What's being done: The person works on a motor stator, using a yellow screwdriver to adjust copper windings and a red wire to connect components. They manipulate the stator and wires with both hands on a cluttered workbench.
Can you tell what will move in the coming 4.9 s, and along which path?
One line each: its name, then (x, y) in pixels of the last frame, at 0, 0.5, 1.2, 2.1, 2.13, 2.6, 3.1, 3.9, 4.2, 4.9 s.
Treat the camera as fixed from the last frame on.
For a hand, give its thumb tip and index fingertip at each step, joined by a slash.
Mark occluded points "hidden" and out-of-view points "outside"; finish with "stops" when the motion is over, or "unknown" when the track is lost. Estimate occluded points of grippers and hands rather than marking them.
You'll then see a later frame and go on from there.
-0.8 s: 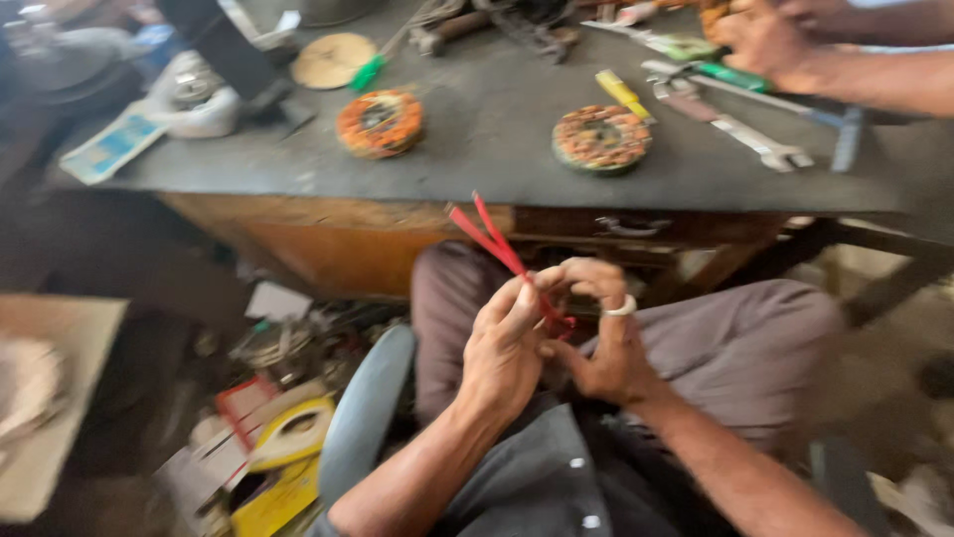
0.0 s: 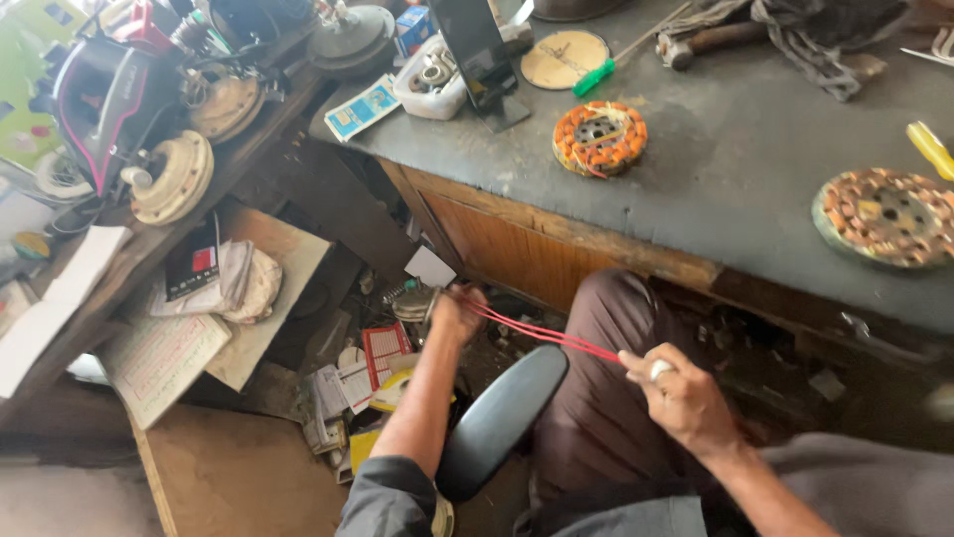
red wire: (546, 334) (601, 384) (635, 364) stops
yellow screwdriver: (935, 152) (935, 152) (935, 152) outside outside outside outside outside outside outside
copper-wound stator with yellow sticker: (888, 218) (888, 218) (888, 218) (866, 224) (866, 228) (855, 233) (848, 229) (841, 231) (852, 221) (850, 217)
left hand: (462, 279)/(467, 282) (525, 312)/(529, 321) (940, 119)/(911, 118) (900, 202)/(871, 190) (896, 202)/(868, 192) (894, 124)/(887, 119) (800, 289)/(834, 265) (784, 296)/(826, 278) (805, 291)/(808, 239) (783, 295)/(820, 136)
right hand: (635, 378)/(624, 359) (801, 337)/(807, 318) outside outside outside outside (883, 316)/(915, 312) (892, 308)/(922, 299) (897, 303)/(924, 300) outside

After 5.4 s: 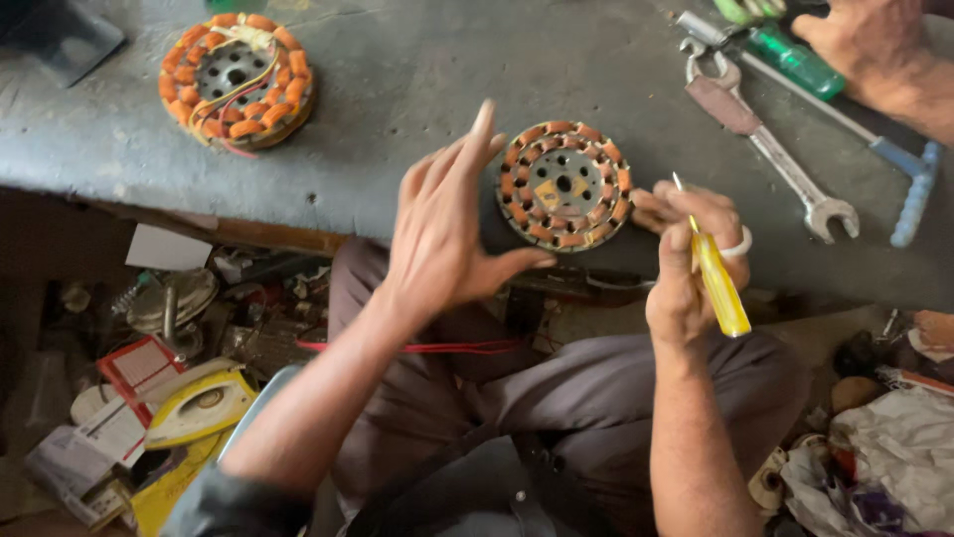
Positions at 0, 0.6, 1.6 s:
yellow screwdriver: (713, 268) (677, 294) (646, 297)
left hand: (538, 265)/(481, 127) (496, 270)/(530, 252) (501, 267)/(531, 251)
right hand: (675, 236)/(673, 205) (610, 282)/(639, 265) (585, 270)/(598, 268)

